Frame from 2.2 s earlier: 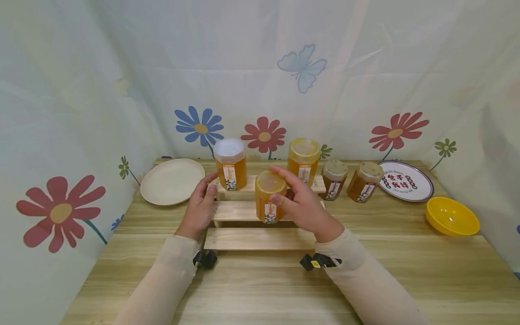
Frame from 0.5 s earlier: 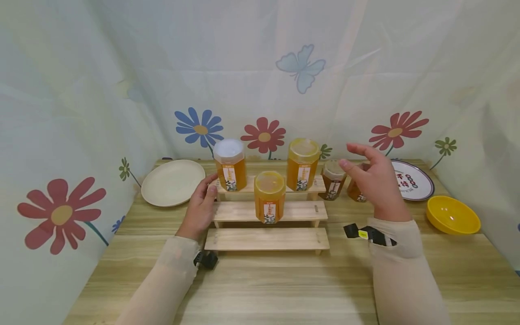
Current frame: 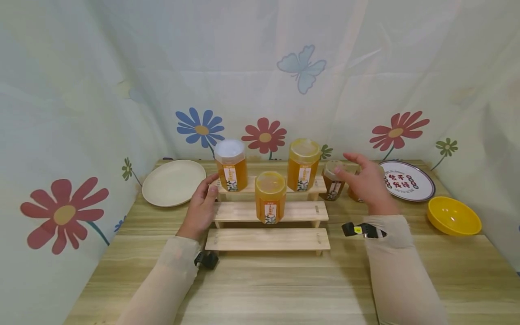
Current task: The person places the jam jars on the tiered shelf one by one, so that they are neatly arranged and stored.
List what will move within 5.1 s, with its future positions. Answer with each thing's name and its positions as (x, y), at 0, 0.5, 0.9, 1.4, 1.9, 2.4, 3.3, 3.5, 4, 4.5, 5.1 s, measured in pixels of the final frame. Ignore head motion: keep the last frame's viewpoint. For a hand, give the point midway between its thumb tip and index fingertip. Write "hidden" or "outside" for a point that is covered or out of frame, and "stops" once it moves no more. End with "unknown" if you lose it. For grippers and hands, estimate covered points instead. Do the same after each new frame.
small dark amber jam jar: (333, 181) (333, 181) (333, 180) (334, 182) (335, 183) (335, 184) (338, 187) (341, 189) (346, 196) (343, 213) (328, 225)
right hand: (332, 160) (329, 165) (328, 166) (329, 167) (329, 168) (328, 171) (330, 172) (332, 172) (334, 180) (329, 198) (314, 210)

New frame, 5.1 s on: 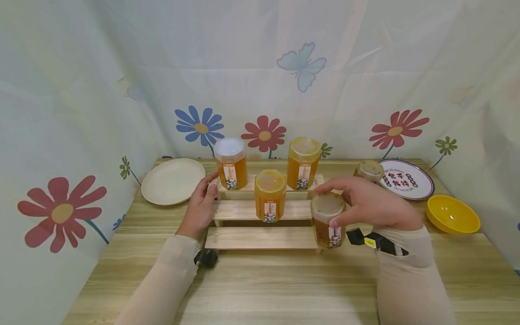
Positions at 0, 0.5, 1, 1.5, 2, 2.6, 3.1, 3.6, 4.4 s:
small dark amber jam jar: (328, 221) (314, 227) (314, 227) (299, 228) (289, 232) (280, 234) (274, 235) (265, 237) (243, 233)
right hand: (314, 207) (304, 215) (310, 215) (296, 216) (284, 219) (275, 223) (268, 224) (260, 224) (238, 220)

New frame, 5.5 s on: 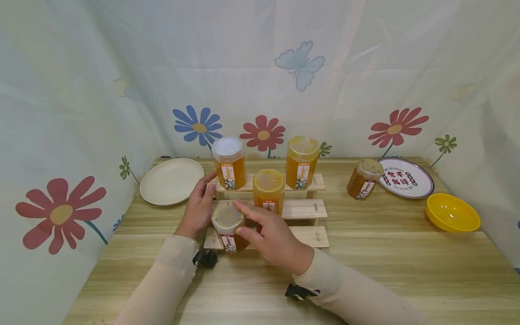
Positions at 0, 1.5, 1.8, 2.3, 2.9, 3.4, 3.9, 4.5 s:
right hand: (231, 213) (276, 201) (325, 165) (358, 155) (359, 162) (358, 165) stops

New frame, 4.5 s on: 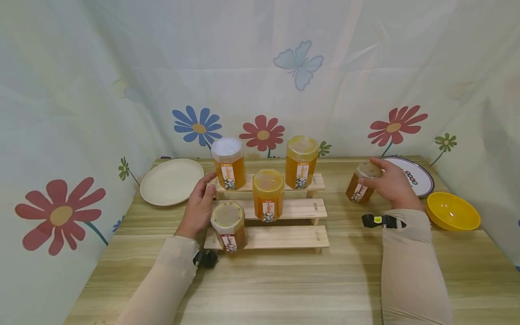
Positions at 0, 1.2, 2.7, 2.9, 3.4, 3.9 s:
small amber jam jar: (364, 182) (351, 203) (315, 225) (315, 225) (313, 225) (308, 225)
right hand: (357, 168) (339, 190) (310, 214) (311, 213) (310, 212) (304, 212)

